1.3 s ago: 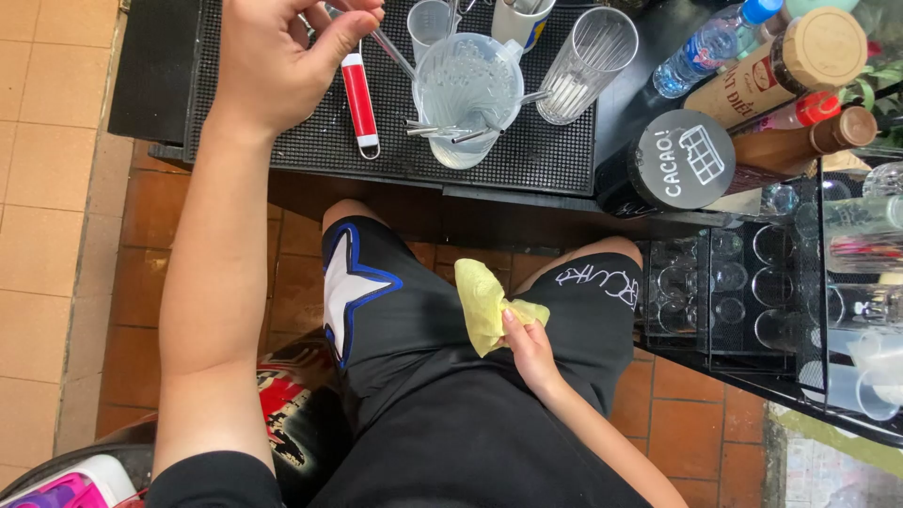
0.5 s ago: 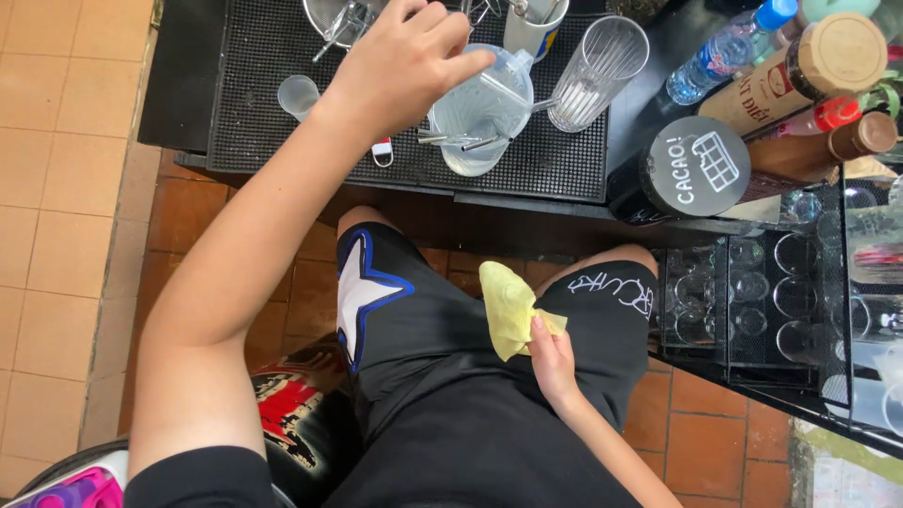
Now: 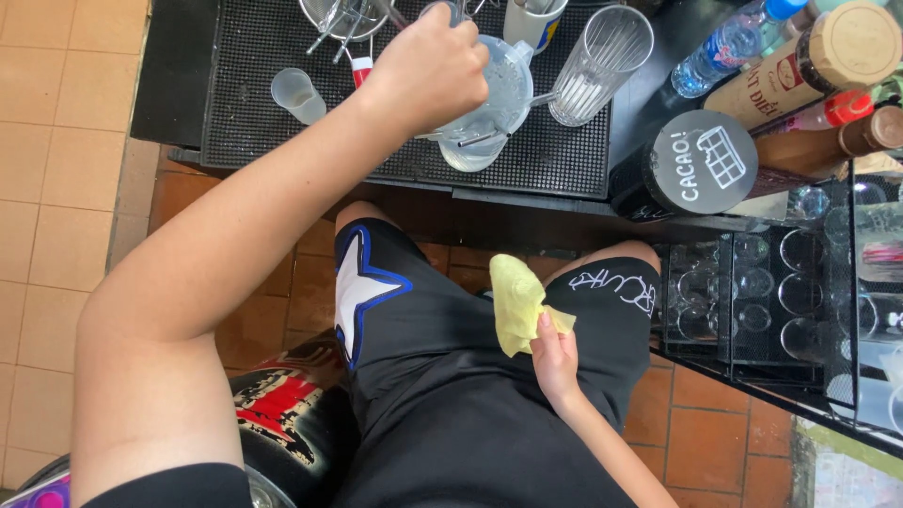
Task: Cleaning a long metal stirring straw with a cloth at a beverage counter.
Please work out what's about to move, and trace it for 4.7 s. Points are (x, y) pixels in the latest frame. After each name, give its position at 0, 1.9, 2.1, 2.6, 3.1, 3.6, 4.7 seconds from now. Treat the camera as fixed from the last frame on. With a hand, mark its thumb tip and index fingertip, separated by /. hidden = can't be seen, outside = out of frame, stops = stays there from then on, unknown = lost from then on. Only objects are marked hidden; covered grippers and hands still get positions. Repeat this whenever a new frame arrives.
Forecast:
yellow cleaning cloth: (519, 302) (517, 293) (513, 299) (512, 294) (518, 289) (533, 257) (510, 230)
long shiny stirring straw: (430, 49) (419, 53) (399, 60) (346, 82) (366, 98) (391, 82) (352, 125)
left hand: (449, 76)/(440, 82) (407, 31)/(402, 47) unknown
right hand: (547, 316)/(527, 308) (548, 301)/(528, 290) (544, 304)/(523, 295) (545, 300)/(525, 289) (551, 292)/(532, 278) (562, 261)/(528, 240) (550, 235)/(514, 210)

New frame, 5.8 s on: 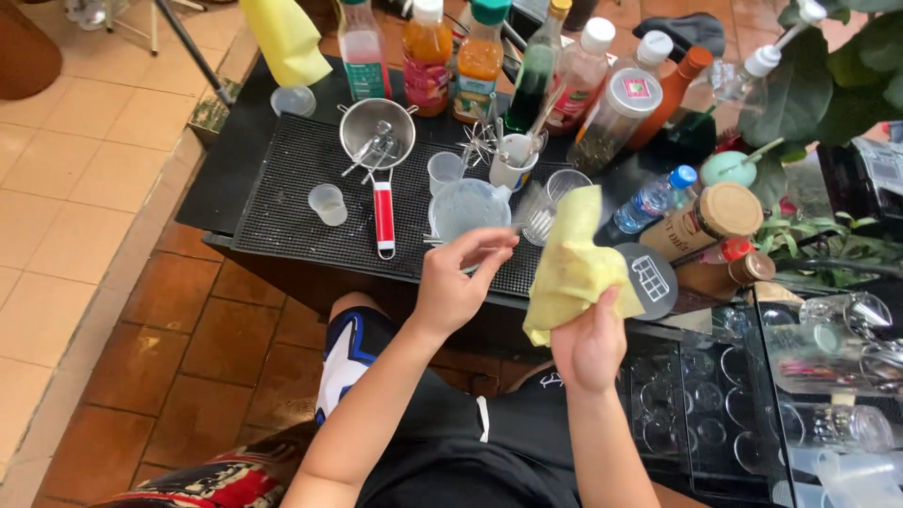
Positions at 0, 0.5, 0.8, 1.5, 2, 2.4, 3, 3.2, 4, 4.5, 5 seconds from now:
yellow cleaning cloth: (573, 271) (568, 272) (567, 274) (552, 301) (545, 337) (604, 343) (625, 364) (600, 367) (634, 352) (530, 356) (566, 356)
long shiny stirring straw: (501, 243) (520, 261) (535, 278) (549, 309) (558, 340) (582, 352) (582, 358) (585, 362) (574, 356) (587, 348) (573, 350)
left hand: (504, 250)/(511, 231) (518, 276)/(524, 252) (520, 290)/(530, 268) (522, 328)/(528, 309) (510, 367)/(506, 359) (511, 384)/(523, 391) (494, 372)/(488, 389) (507, 371)/(502, 395) (469, 370)/(478, 386) (479, 369)/(490, 392) (478, 376)/(481, 396)
right hand: (617, 286)/(591, 248) (609, 294)/(586, 256) (608, 297)/(584, 260) (597, 336)/(558, 290) (554, 340)/(532, 321) (631, 321)/(616, 337) (687, 350)/(655, 371) (628, 367)/(599, 376) (679, 351)/(638, 353) (528, 361)/(523, 329) (605, 349)/(575, 320)

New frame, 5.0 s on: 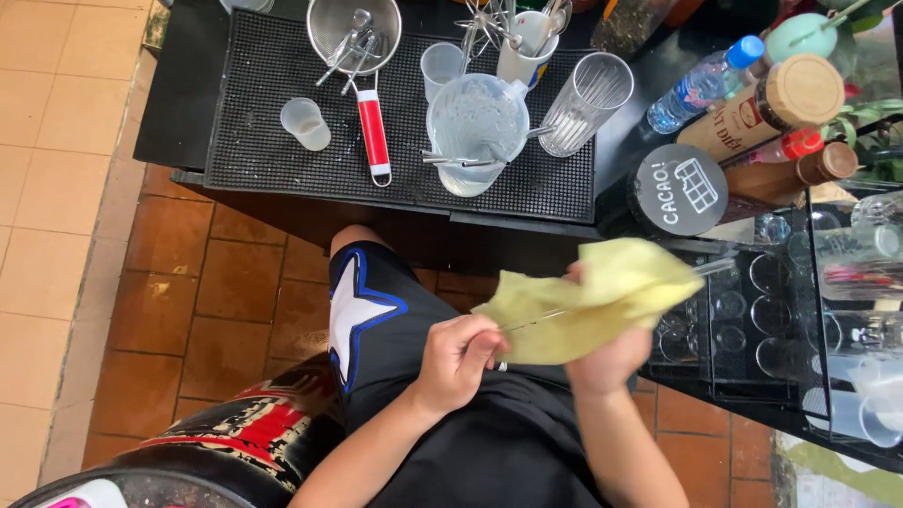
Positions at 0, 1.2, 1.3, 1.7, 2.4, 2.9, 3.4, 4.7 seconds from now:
yellow cleaning cloth: (595, 302) (493, 350) (489, 355) (497, 377) (491, 358) (483, 382) (485, 359) (486, 380)
long shiny stirring straw: (607, 299) (459, 278) (462, 288) (437, 289) (429, 299) (423, 320) (409, 305) (446, 313)
left hand: (498, 330)/(501, 348) (475, 303)/(484, 263) (473, 298)/(484, 279) (443, 296)/(463, 286) (452, 313)/(464, 301) (435, 337)/(449, 323) (376, 278)/(373, 257) (447, 305)/(443, 282)
right hand: (642, 295)/(608, 262) (508, 350)/(490, 359) (502, 356)/(483, 362) (507, 365)/(483, 371) (507, 354)/(483, 359) (490, 371)/(463, 374) (492, 356)/(469, 364) (494, 373)/(472, 372)

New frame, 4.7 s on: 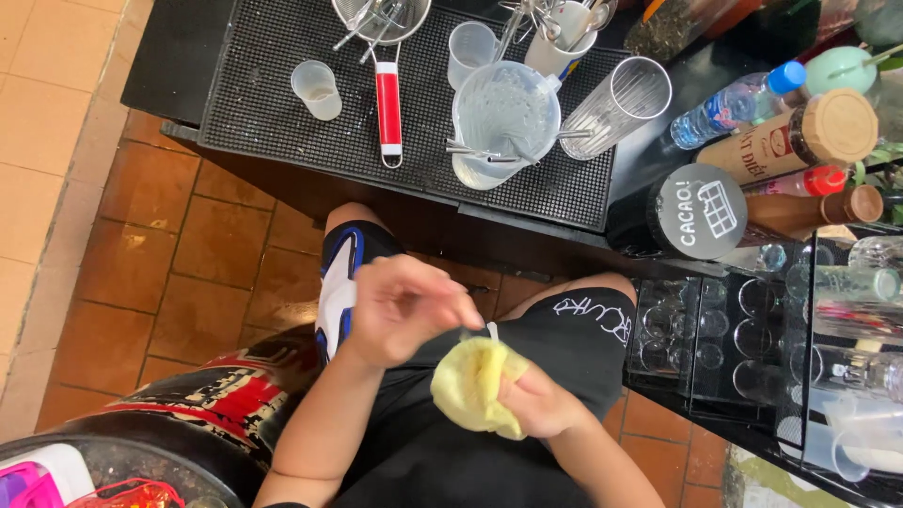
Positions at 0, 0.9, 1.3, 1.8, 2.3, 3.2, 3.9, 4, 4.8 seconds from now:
yellow cleaning cloth: (476, 384) (481, 383) (495, 407) (514, 381) (526, 364) (619, 349) (578, 341) (557, 338) (678, 324)
long shiny stirring straw: (444, 313) (417, 298) (459, 317) (506, 323) (520, 322) (582, 349) (615, 340) (623, 336) (605, 322)
left hand: (450, 313)/(449, 287) (375, 265)/(374, 246) (448, 290)/(433, 272) (522, 323)/(520, 314) (530, 331)/(538, 324) (518, 369)/(519, 352) (518, 355)/(521, 354) (517, 354)/(521, 351) (507, 335)/(504, 338)
right hand: (485, 378)/(461, 373) (495, 381)/(471, 379) (506, 395)/(479, 388) (527, 354)/(500, 327) (537, 336)/(508, 328) (690, 338)/(659, 359) (591, 348)/(577, 318) (557, 352)/(553, 321) (713, 314)/(678, 317)

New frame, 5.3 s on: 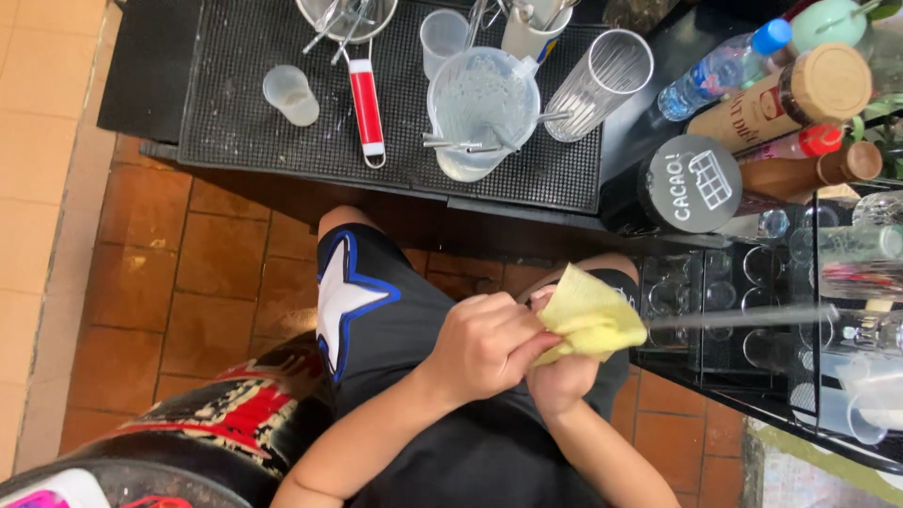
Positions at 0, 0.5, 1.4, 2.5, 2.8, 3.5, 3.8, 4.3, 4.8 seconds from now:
yellow cleaning cloth: (590, 319) (693, 308) (661, 340) (614, 285) (680, 290) (663, 296) (557, 278) (690, 258) (697, 303)
long shiny stirring straw: (663, 323) (613, 308) (582, 324) (598, 295) (584, 304) (577, 304) (590, 268) (598, 277) (621, 324)
left hand: (551, 337)/(546, 323) (495, 299)/(491, 340) (488, 319)/(483, 312) (497, 321)/(502, 301) (495, 326)/(496, 308) (475, 306)/(485, 322) (515, 324)/(522, 327) (475, 306)/(489, 286) (498, 335)/(519, 349)
right hand: (574, 334)/(556, 304) (751, 310)/(709, 299) (708, 343)/(673, 341) (642, 284)/(632, 254) (728, 282)/(684, 272) (689, 303)/(646, 278) (568, 292)/(574, 261) (732, 258)/(735, 218) (751, 302)/(698, 319)

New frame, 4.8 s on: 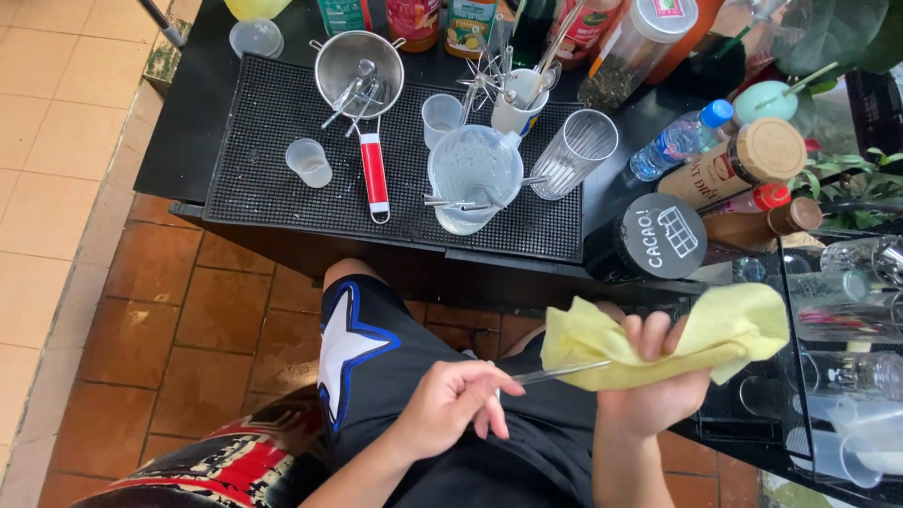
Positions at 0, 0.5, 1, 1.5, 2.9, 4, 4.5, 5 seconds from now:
yellow cleaning cloth: (669, 344) (601, 333) (682, 344) (652, 349) (602, 342) (613, 335) (545, 344) (651, 325)
long shiny stirring straw: (604, 364) (627, 333) (609, 360) (590, 355) (553, 346) (544, 343) (596, 333) (573, 341)
left hand: (496, 375)/(515, 390) (523, 378)/(534, 370) (512, 378)/(516, 367) (507, 363)/(516, 359) (473, 362)/(481, 351) (445, 353)/(452, 344) (500, 376)/(500, 371) (487, 370)/(491, 361)
right hand: (713, 341)/(671, 359) (627, 337)/(617, 306) (743, 343)/(697, 358) (683, 350)/(643, 337) (630, 340)/(597, 323) (661, 334)/(632, 312) (534, 353)/(540, 327) (693, 314)/(674, 284)

